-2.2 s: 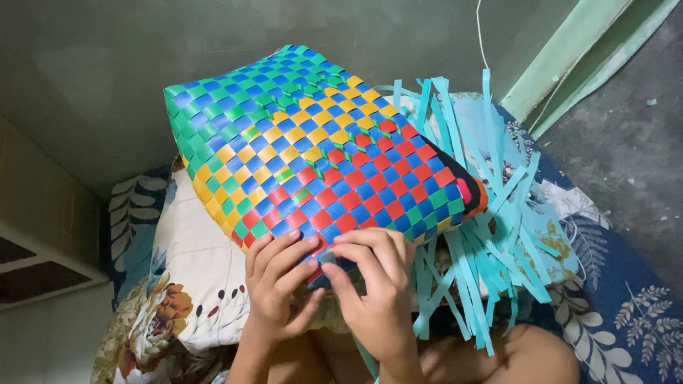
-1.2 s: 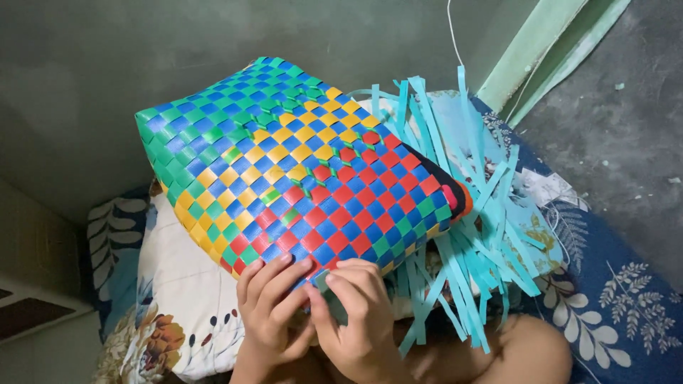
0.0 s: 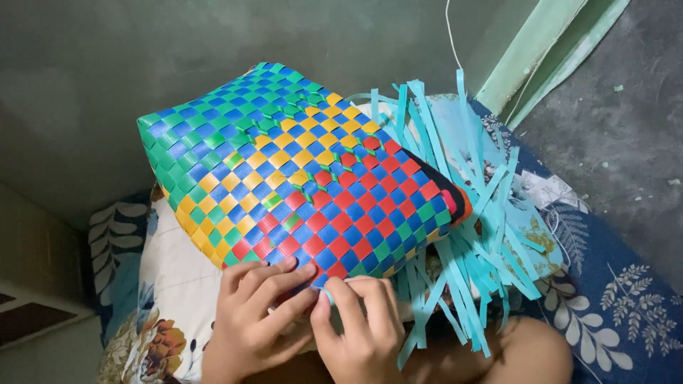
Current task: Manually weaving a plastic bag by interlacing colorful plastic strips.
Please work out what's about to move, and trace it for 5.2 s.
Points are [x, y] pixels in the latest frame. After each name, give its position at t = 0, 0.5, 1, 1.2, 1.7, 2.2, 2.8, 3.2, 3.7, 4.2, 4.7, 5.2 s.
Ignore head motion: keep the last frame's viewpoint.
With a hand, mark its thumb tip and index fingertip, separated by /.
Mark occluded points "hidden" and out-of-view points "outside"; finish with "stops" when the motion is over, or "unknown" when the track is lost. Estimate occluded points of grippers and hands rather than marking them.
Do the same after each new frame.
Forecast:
multicolored checkered woven bag: [297, 179] [297, 186] [288, 179] [285, 177] [289, 177] [289, 174] [291, 176] [288, 179] [283, 178] [283, 181] [278, 179] [279, 176]
light blue plastic strip: [331, 301] [325, 291] [322, 289] [320, 287] [326, 287] [326, 285] [320, 277] [321, 288] [307, 278] [302, 258] [299, 253] [302, 261]
left hand: [325, 319]/[312, 293] [308, 323]/[313, 299] [315, 325]/[319, 301] [311, 323]/[317, 297] [286, 331]/[292, 313] [277, 344]/[312, 309] [289, 344]/[305, 309] [299, 338]/[298, 315] [303, 325]/[300, 314] [302, 321]/[303, 312] [302, 317]/[307, 308] [300, 313]/[308, 305]
right hand: [330, 287]/[328, 285] [328, 284]/[323, 285] [333, 293]/[324, 282] [330, 287]/[323, 285] [324, 287]/[322, 276] [324, 297]/[330, 276] [312, 279]/[314, 244] [297, 270]/[304, 258] [277, 231]/[289, 231] [288, 254]/[293, 242] [299, 250]/[290, 237] [301, 253]/[292, 248]

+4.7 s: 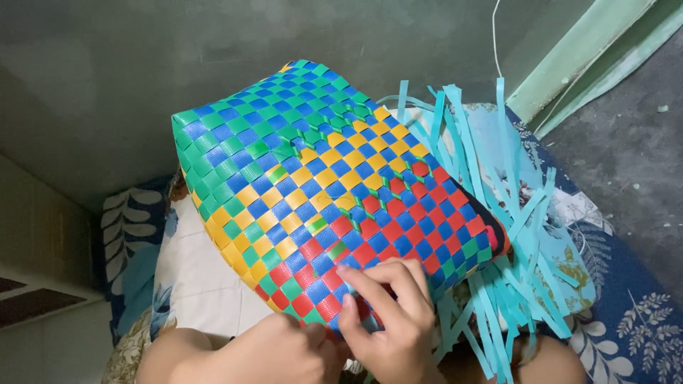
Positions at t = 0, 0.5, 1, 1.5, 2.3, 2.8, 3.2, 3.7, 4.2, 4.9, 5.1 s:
light blue plastic strip: [352, 290] [353, 298] [347, 293] [348, 292] [366, 314] [356, 313] [346, 289] [344, 287] [337, 281] [346, 284] [346, 285]
left hand: [343, 351]/[347, 339] [341, 347]/[349, 338] [333, 354]/[332, 344] [337, 366]/[335, 340] [340, 357]/[355, 329] [317, 345]/[277, 326] [329, 330]/[324, 294] [318, 294]/[314, 278] [321, 275]/[296, 272] [312, 270]/[312, 254] [311, 270]/[309, 257]
right hand: [352, 288]/[342, 270] [353, 290]/[340, 281] [347, 290]/[339, 278] [346, 288]/[330, 271] [359, 276]/[344, 277] [350, 281]/[337, 281] [349, 308]/[346, 279] [352, 283]/[337, 266] [326, 311]/[330, 278] [349, 297]/[349, 289] [349, 297]/[350, 290]

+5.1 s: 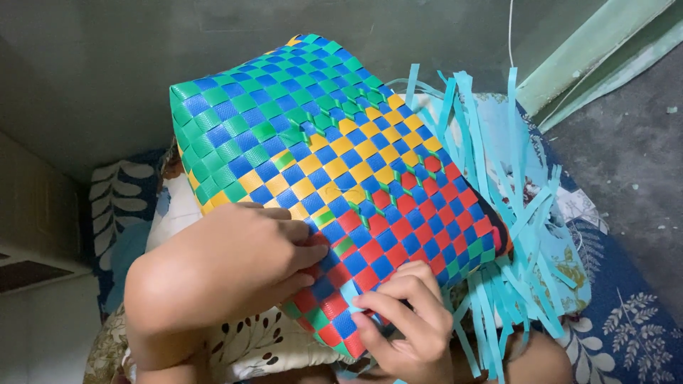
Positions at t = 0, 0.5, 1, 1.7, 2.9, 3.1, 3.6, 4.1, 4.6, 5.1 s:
multicolored checkered woven bag: [328, 190] [324, 187] [324, 186] [326, 192] [333, 188] [334, 191] [340, 193] [341, 193] [336, 194] [335, 200]
light blue plastic strip: [352, 295] [352, 297] [351, 292] [351, 294] [362, 318] [363, 322] [358, 304] [351, 295] [349, 294] [353, 309]
left hand: [313, 275]/[311, 259] [309, 276]/[319, 253] [314, 279]/[314, 255] [319, 273]/[306, 260] [335, 253]/[287, 278] [352, 257]/[304, 260] [351, 256]/[312, 271] [344, 261]/[316, 265] [312, 223]/[293, 244] [337, 269]/[311, 275]
right hand: [355, 310]/[356, 300] [361, 308]/[353, 297] [358, 307]/[355, 293] [362, 325]/[344, 296] [350, 332]/[348, 291] [361, 329]/[352, 292] [371, 332]/[356, 279] [379, 330]/[354, 283] [367, 326]/[353, 281] [342, 281]/[364, 240]

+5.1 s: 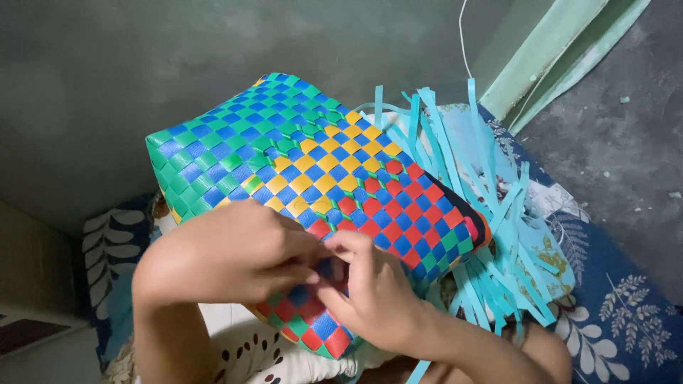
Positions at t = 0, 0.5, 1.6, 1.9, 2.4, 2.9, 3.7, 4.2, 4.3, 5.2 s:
multicolored checkered woven bag: [304, 209] [300, 211] [287, 201] [289, 202] [305, 229] [320, 251] [331, 249] [333, 254] [328, 245] [307, 212]
light blue plastic strip: [331, 306] [309, 287] [311, 291] [298, 302] [346, 337] [357, 360] [351, 338] [353, 355] [354, 350] [328, 308]
left hand: [312, 271]/[289, 279] [242, 259]/[225, 253] [239, 226]/[236, 199] [258, 237]/[251, 216] [295, 287]/[291, 283] [297, 343]/[305, 310] [314, 323]/[315, 306] [311, 318]/[297, 288] [310, 299]/[298, 278] [290, 285]/[293, 270]
right hand: [320, 284]/[334, 241] [299, 275]/[290, 248] [303, 269]/[295, 260] [292, 283]/[297, 268] [350, 258]/[323, 243] [355, 275]/[323, 275] [356, 281]/[321, 289] [358, 297]/[323, 306] [359, 292]/[324, 301] [355, 288]/[329, 289]

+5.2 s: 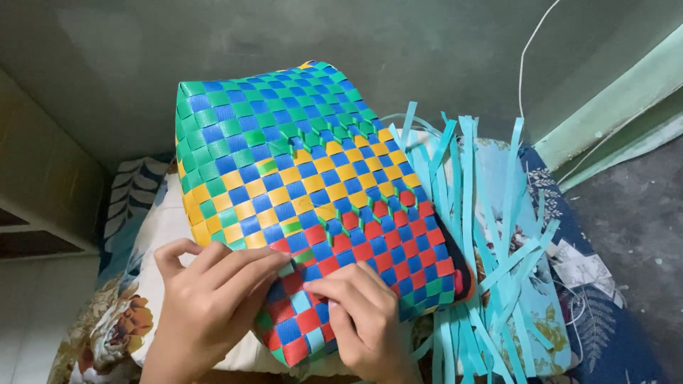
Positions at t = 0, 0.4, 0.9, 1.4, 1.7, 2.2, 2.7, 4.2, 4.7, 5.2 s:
multicolored checkered woven bag: [309, 205] [311, 202] [311, 201] [314, 205] [314, 207] [312, 213] [317, 228] [308, 218] [309, 222] [317, 219]
light blue plastic strip: [302, 304] [302, 298] [303, 298] [302, 302] [303, 302] [309, 333] [313, 344] [293, 303] [301, 315] [299, 310]
left hand: [273, 270]/[281, 257] [278, 254]/[282, 244] [287, 259]/[279, 262] [260, 266]/[283, 237] [280, 279]/[281, 265] [280, 273]/[283, 281] [305, 278]/[256, 184] [258, 224]/[257, 225] [259, 203]/[255, 204] [248, 231]/[301, 204]
right hand: [333, 293]/[308, 287] [338, 288]/[310, 283] [336, 290]/[309, 285] [335, 294]/[311, 290] [335, 295]/[310, 289] [336, 303]/[307, 296] [344, 313]/[312, 299] [305, 331]/[287, 302] [288, 370]/[297, 307] [288, 360]/[302, 306]

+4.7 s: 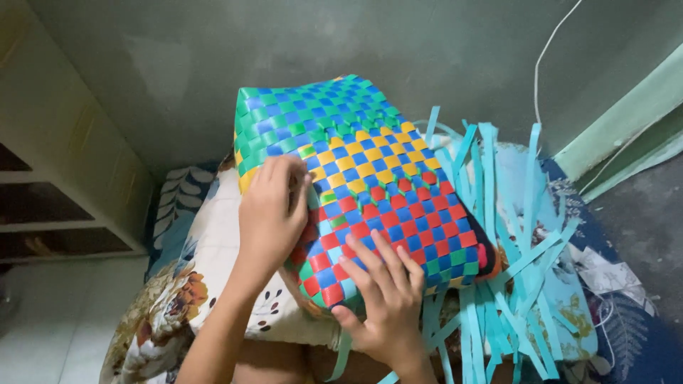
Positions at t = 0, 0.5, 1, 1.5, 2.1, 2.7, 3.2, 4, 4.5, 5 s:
multicolored checkered woven bag: [349, 190] [355, 189] [342, 184] [343, 179] [335, 178] [335, 170] [342, 176] [333, 183] stops
light blue plastic strip: [340, 271] [339, 266] [332, 254] [333, 249] [327, 241] [322, 227] [327, 231] [330, 249] stops
left hand: [307, 176]/[304, 178] [298, 200]/[341, 178] [294, 194]/[331, 173] [309, 200]/[328, 161] [263, 129]/[274, 116] [280, 142]/[291, 136] [297, 128]/[294, 95] [289, 96]/[277, 87] stops
right hand: [334, 305]/[339, 261] [332, 303]/[341, 264] [347, 298]/[337, 245] [312, 204]/[326, 190] [309, 208]/[315, 177] [295, 192]/[297, 179] [309, 217]/[303, 192] [307, 204]/[303, 192] [312, 204]/[304, 194] [306, 204]/[303, 194]

